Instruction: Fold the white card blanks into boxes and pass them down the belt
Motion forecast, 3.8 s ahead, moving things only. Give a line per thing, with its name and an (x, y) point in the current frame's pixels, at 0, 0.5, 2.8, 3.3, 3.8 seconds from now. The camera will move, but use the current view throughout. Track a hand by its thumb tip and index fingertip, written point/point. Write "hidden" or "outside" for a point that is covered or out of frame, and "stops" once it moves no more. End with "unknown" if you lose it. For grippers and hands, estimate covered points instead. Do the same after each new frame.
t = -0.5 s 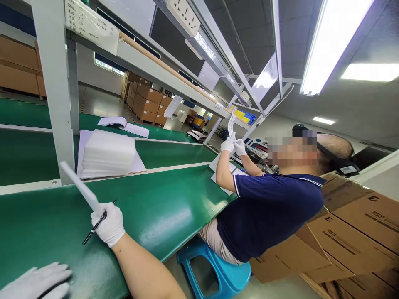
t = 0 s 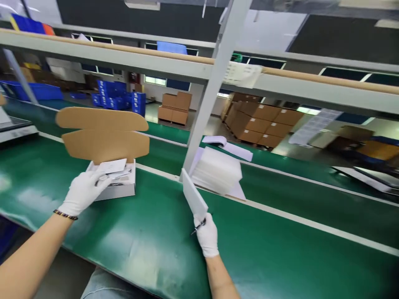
black pen: (198, 227) (198, 227) hidden outside (208, 297)
white cardboard box: (112, 173) (112, 176) (176, 251) (174, 259) (173, 242)
left hand: (112, 179)/(113, 172) (98, 169)/(95, 165) (157, 221)/(164, 210) (148, 256)/(142, 226) (152, 241)/(146, 220)

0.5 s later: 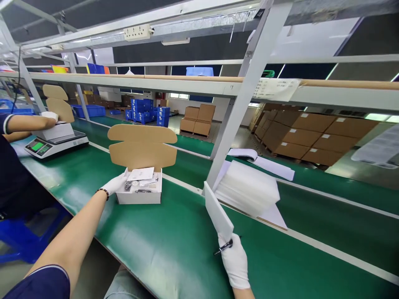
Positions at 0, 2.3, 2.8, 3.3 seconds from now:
black pen: (224, 247) hidden outside outside
white cardboard box: (141, 180) (202, 266) (198, 275) (197, 256)
left hand: (131, 173)/(128, 169) (183, 230)/(188, 220) (172, 264)/(166, 233) (177, 250)/(170, 227)

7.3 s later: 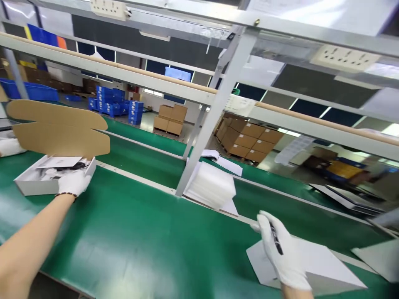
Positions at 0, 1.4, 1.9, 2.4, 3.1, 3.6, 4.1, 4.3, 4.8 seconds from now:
black pen: (276, 238) hidden (169, 283) (171, 255) (220, 240) (250, 247) outside outside outside
white cardboard box: (305, 266) (330, 281) (330, 281) (330, 281) (330, 281) (330, 281) hidden hidden hidden
white cardboard box: (56, 169) (167, 241) (162, 235) (169, 236) (176, 242) (176, 241) (169, 272) (169, 271) (172, 261)
white foam sheet: hidden hidden (169, 231) (171, 234) (175, 244) (175, 244) hidden hidden hidden
left hand: (92, 174)/(84, 171) (164, 245)/(166, 229) (144, 199)/(149, 194) (166, 238)/(162, 213) (159, 190)/(152, 175) (151, 195)/(164, 194) (156, 257)/(164, 232) (158, 276)/(164, 241) (154, 289)/(146, 243)

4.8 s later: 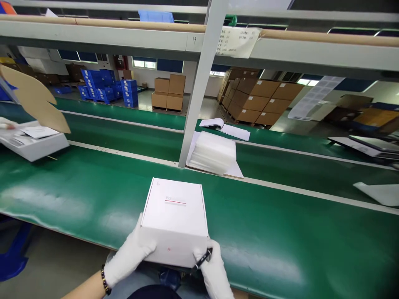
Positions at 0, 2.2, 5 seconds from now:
black pen: (203, 259) (237, 192) (227, 225)
white cardboard box: (175, 220) (175, 209) (310, 199)
white cardboard box: (34, 138) (34, 138) (160, 199)
left hand: (158, 242)/(150, 209) (178, 192)/(181, 206) (132, 172)/(131, 165)
right hand: (195, 245)/(202, 249) (211, 184)/(224, 200) (210, 205)/(206, 193)

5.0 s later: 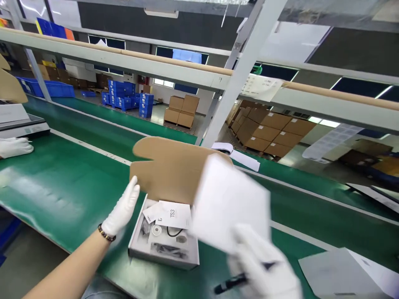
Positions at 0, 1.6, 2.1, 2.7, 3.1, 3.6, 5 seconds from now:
black pen: (240, 280) hidden outside outside (230, 220) (209, 223) outside
white cardboard box: (166, 226) (179, 237) (174, 265) (177, 249) (191, 206) (186, 202) (189, 245)
white foam sheet: (231, 206) (179, 233) hidden hidden hidden hidden hidden
left hand: (141, 190)/(140, 180) (160, 189)/(171, 190) (158, 274)/(165, 232) (156, 270)/(155, 227) (171, 183)/(168, 181) (174, 179)/(168, 169) (185, 208)/(189, 215)

